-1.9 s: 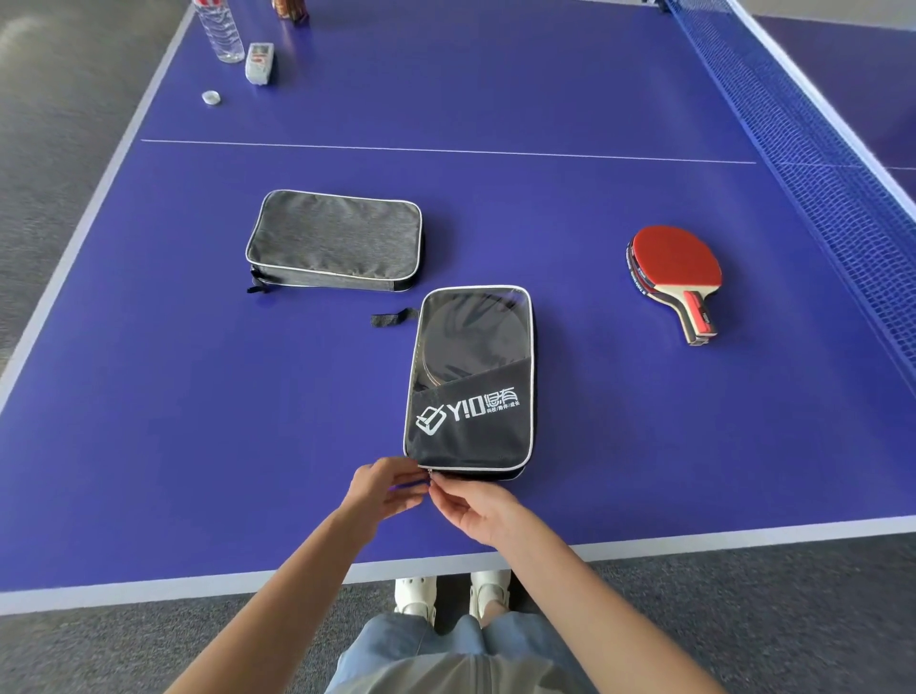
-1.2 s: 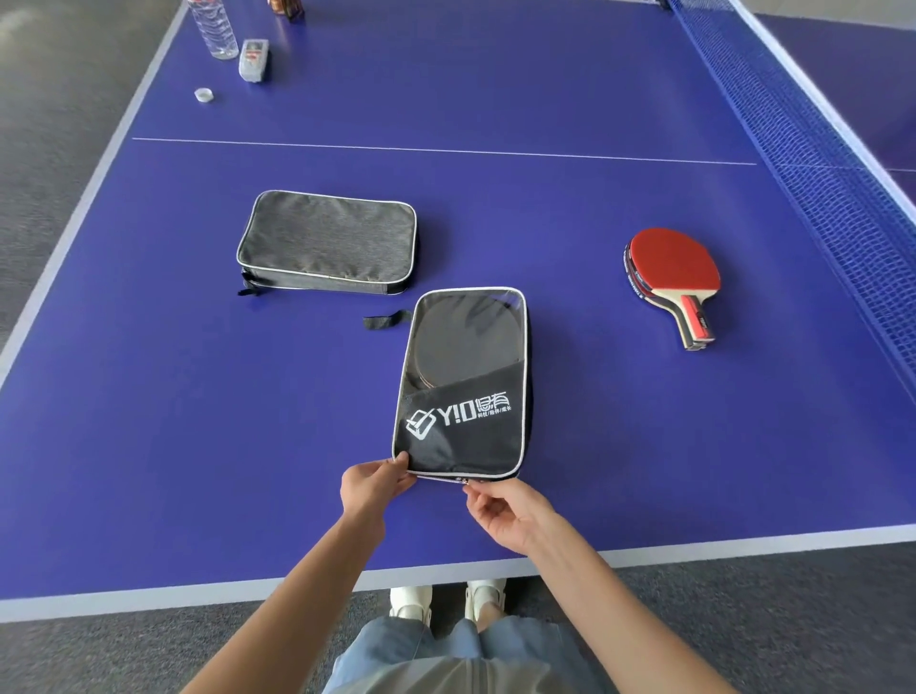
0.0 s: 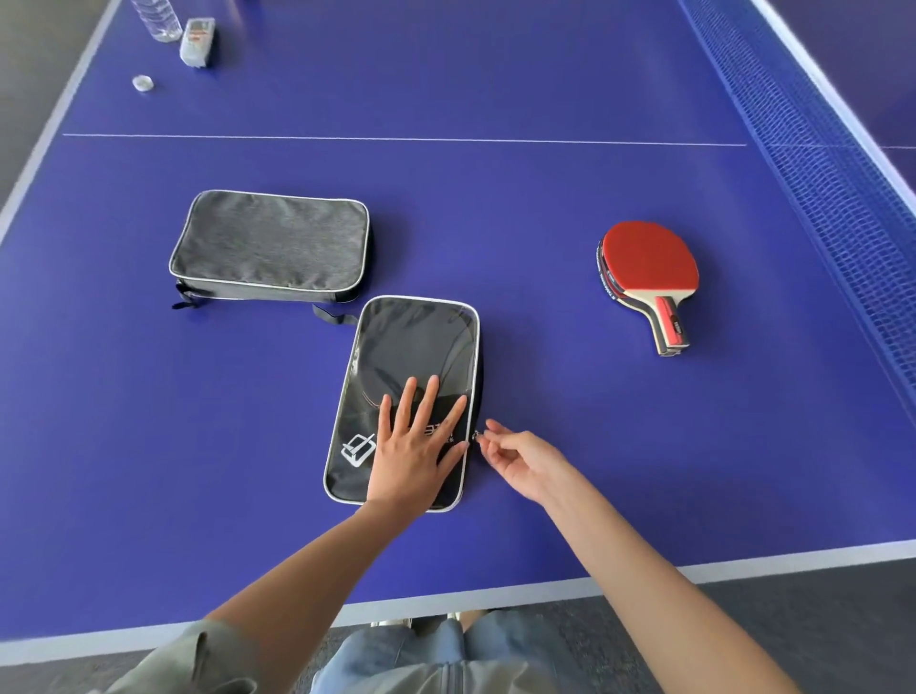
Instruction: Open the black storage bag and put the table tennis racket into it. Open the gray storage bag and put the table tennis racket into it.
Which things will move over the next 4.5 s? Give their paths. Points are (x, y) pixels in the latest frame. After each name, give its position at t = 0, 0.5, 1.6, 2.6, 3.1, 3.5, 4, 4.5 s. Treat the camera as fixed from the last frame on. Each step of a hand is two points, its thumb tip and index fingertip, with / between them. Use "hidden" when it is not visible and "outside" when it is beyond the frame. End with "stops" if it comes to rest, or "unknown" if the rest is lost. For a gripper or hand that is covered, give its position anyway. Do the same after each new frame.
black racket bag with white logo: (406, 401) (405, 402) (400, 422) (392, 441) (389, 442) (386, 442) (319, 443) (247, 439)
left hand: (461, 441)/(457, 400) (457, 423)/(451, 385) (456, 431)/(464, 393) (492, 423)/(483, 379) (486, 432)/(481, 386) (453, 421)/(448, 382) (348, 419)/(342, 380) (264, 402)/(268, 377)
right hand: (483, 442)/(481, 428) (480, 401)/(478, 395) (515, 359)/(516, 372) (524, 425)/(533, 434) (483, 352)/(488, 361) (466, 350)/(463, 340) (364, 435)/(378, 381) (291, 422)/(308, 378)

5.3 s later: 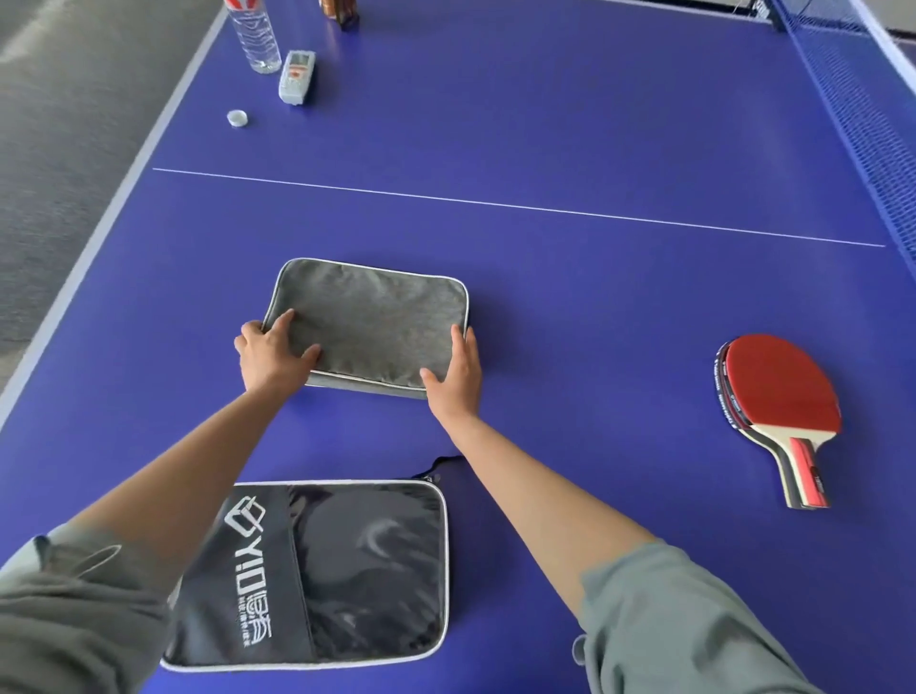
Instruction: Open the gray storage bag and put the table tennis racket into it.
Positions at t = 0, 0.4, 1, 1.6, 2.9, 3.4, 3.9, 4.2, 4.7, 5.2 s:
gray fabric storage bag: (366, 325) (454, 383) (640, 534) (650, 545) (640, 533) (640, 535) (647, 553) (648, 557) (616, 554) (620, 560)
left hand: (319, 346)/(290, 312) (397, 408)/(365, 365) (583, 588)/(527, 525) (563, 647)/(540, 620) (502, 444)/(521, 443) (537, 478)/(516, 445) (543, 485)/(520, 466) (544, 485)/(535, 489) (511, 487)/(503, 489) (608, 471)/(592, 470)
right hand: (427, 369)/(459, 325) (519, 426)/(555, 376) (709, 554)/(739, 506) (599, 569)/(598, 516) (593, 562)/(595, 515) (531, 457)/(539, 456) (527, 469)/(538, 460) (528, 464)/(546, 472) (599, 445)/(609, 456) (608, 449)/(616, 459)

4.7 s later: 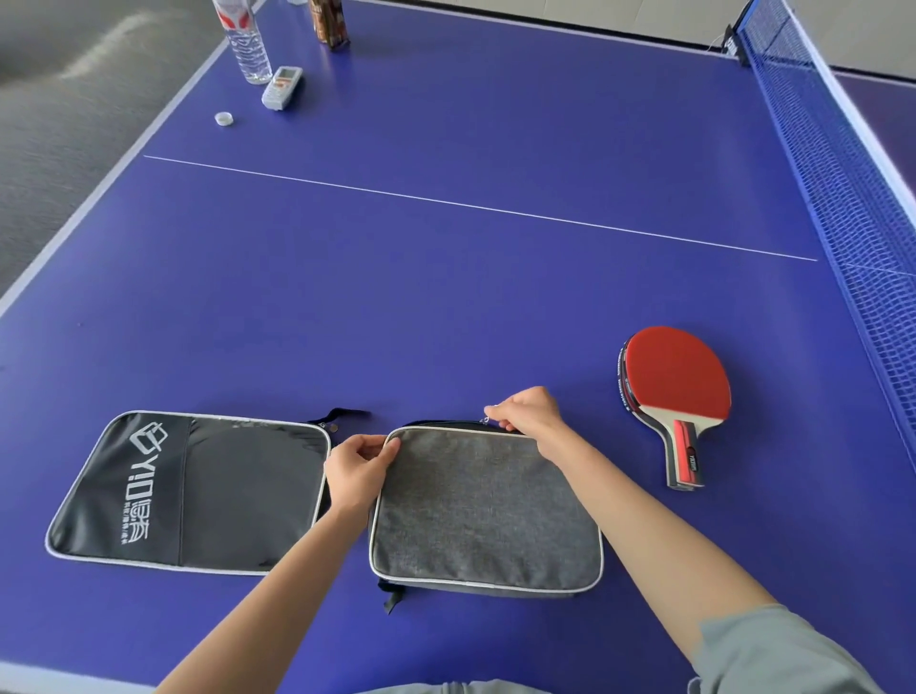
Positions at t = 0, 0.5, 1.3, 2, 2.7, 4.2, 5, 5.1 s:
gray fabric storage bag: (487, 509) (483, 513) (445, 509) (437, 508) (450, 515) (503, 501) (491, 512) (488, 515)
left hand: (396, 439)/(390, 441) (485, 431)/(473, 430) (512, 424)/(497, 424) (475, 399)/(459, 405) (398, 421)/(391, 433) (417, 454)/(427, 442) (484, 488)/(481, 435) (482, 491)/(476, 436)
right hand: (487, 411)/(496, 422) (492, 414)/(498, 423) (558, 441)/(559, 451) (529, 404)/(532, 416) (480, 389)/(488, 388) (551, 436)/(531, 410) (544, 487)/(559, 440) (520, 494)/(530, 447)

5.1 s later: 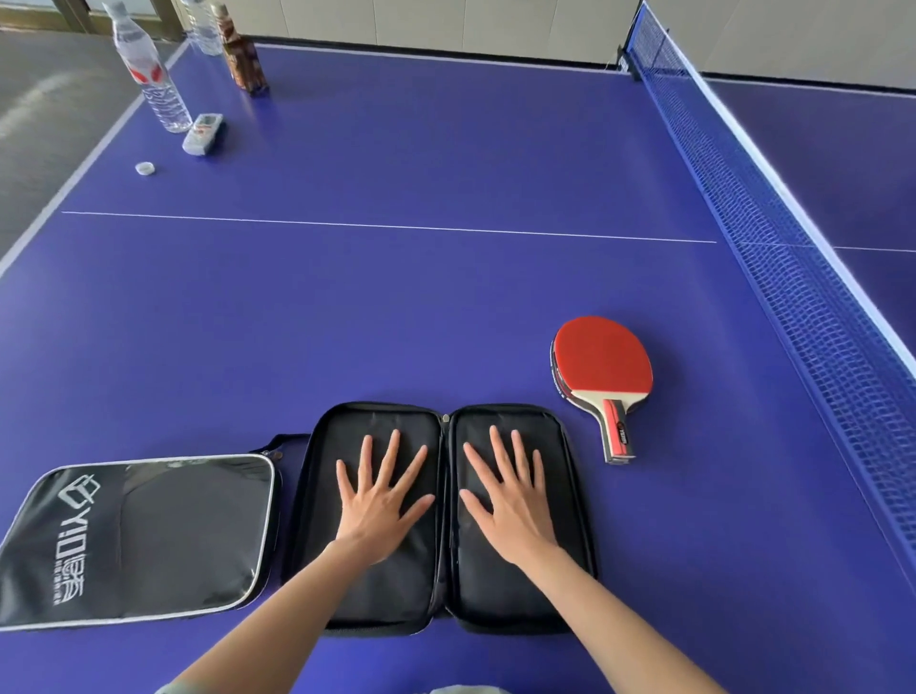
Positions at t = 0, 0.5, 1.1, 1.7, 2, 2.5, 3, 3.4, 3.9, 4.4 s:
gray fabric storage bag: (444, 518) (434, 519) (434, 519) (434, 519) (434, 519) (434, 519) (434, 519) (441, 521) (427, 514) (409, 520)
stack of red table tennis rackets: (603, 372) (603, 372) (601, 369) (557, 401) (517, 466) (517, 486) (516, 491) (516, 492) (498, 491) (470, 489)
left hand: (430, 493)/(419, 441) (450, 462)/(436, 428) (572, 352)/(561, 361) (524, 385)/(501, 376) (480, 458)/(461, 443) (477, 484)/(456, 462) (467, 488)/(456, 470) (354, 491)/(322, 449) (312, 469)/(304, 460) (336, 435)/(340, 461)
right hand: (467, 491)/(472, 444) (530, 454)/(550, 412) (632, 370)/(633, 364) (589, 405)/(592, 394) (552, 467)/(563, 452) (549, 491)/(566, 472) (549, 493)/(568, 482) (505, 500)/(508, 461) (470, 496)/(485, 456) (445, 500)/(458, 460)

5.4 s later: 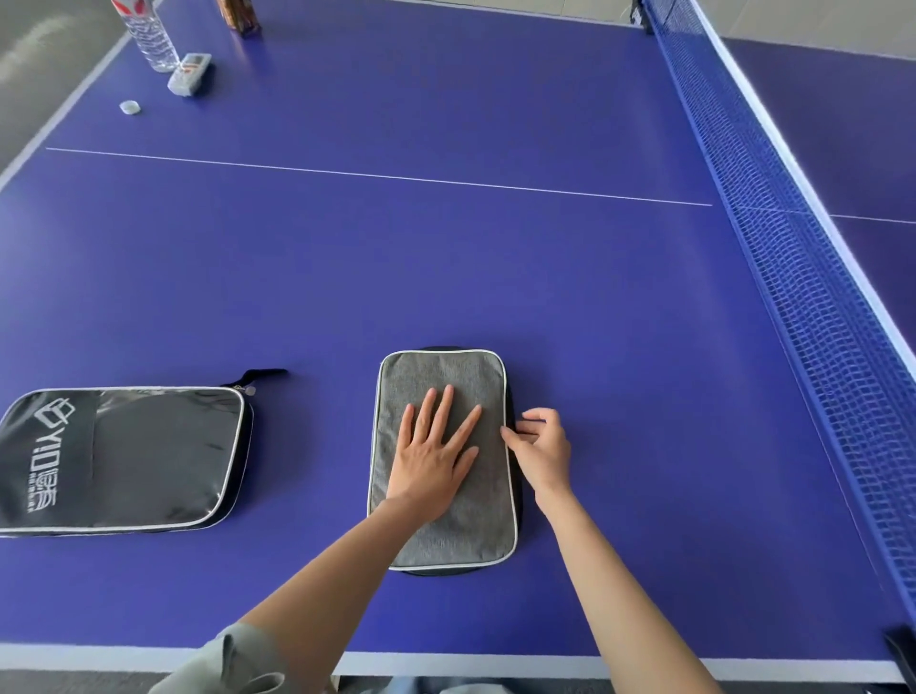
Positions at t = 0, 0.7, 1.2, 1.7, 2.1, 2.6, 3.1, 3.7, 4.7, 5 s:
gray fabric storage bag: (444, 458) (443, 455) (444, 454) (431, 465) (405, 448) (379, 459) (383, 463) (382, 460) (393, 454) (391, 452)
left hand: (471, 443)/(474, 400) (394, 494)/(375, 457) (371, 558)/(376, 536) (416, 438)/(378, 391) (407, 403)/(392, 358) (438, 416)/(428, 374) (439, 414)/(427, 369) (440, 411)/(424, 364) (468, 399)/(451, 355) (467, 399)/(451, 359)
right hand: (503, 431)/(521, 417) (473, 427)/(469, 395) (476, 428)/(470, 398) (455, 440)/(456, 409) (439, 439)/(461, 404) (488, 378)/(469, 359) (446, 360)/(427, 365) (490, 383)/(494, 392) (492, 351)/(493, 359) (501, 423)/(499, 433)

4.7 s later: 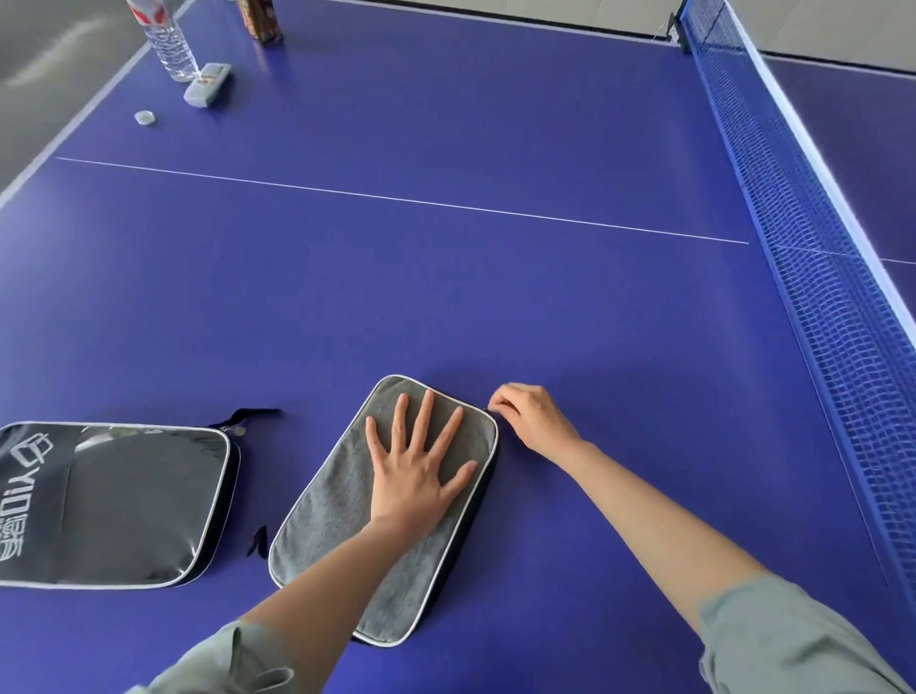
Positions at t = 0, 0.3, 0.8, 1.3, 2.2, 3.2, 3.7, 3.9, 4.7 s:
gray fabric storage bag: (386, 508) (384, 506) (393, 507) (408, 487) (396, 500) (397, 499) (398, 502) (396, 508) (387, 509)
left hand: (470, 459)/(455, 406) (469, 459)/(454, 410) (450, 429)/(418, 379) (451, 448)/(451, 399) (437, 447)/(404, 420) (482, 476)/(481, 432) (469, 479)/(470, 438) (399, 509)/(403, 469) (366, 520)/(373, 556)
right hand: (500, 401)/(500, 410) (505, 484)/(502, 495) (504, 453)/(497, 460) (464, 385)/(468, 393) (522, 443)/(521, 451) (534, 529)/(535, 543) (526, 544)/(520, 548) (497, 523)/(498, 554) (446, 532)/(463, 535)

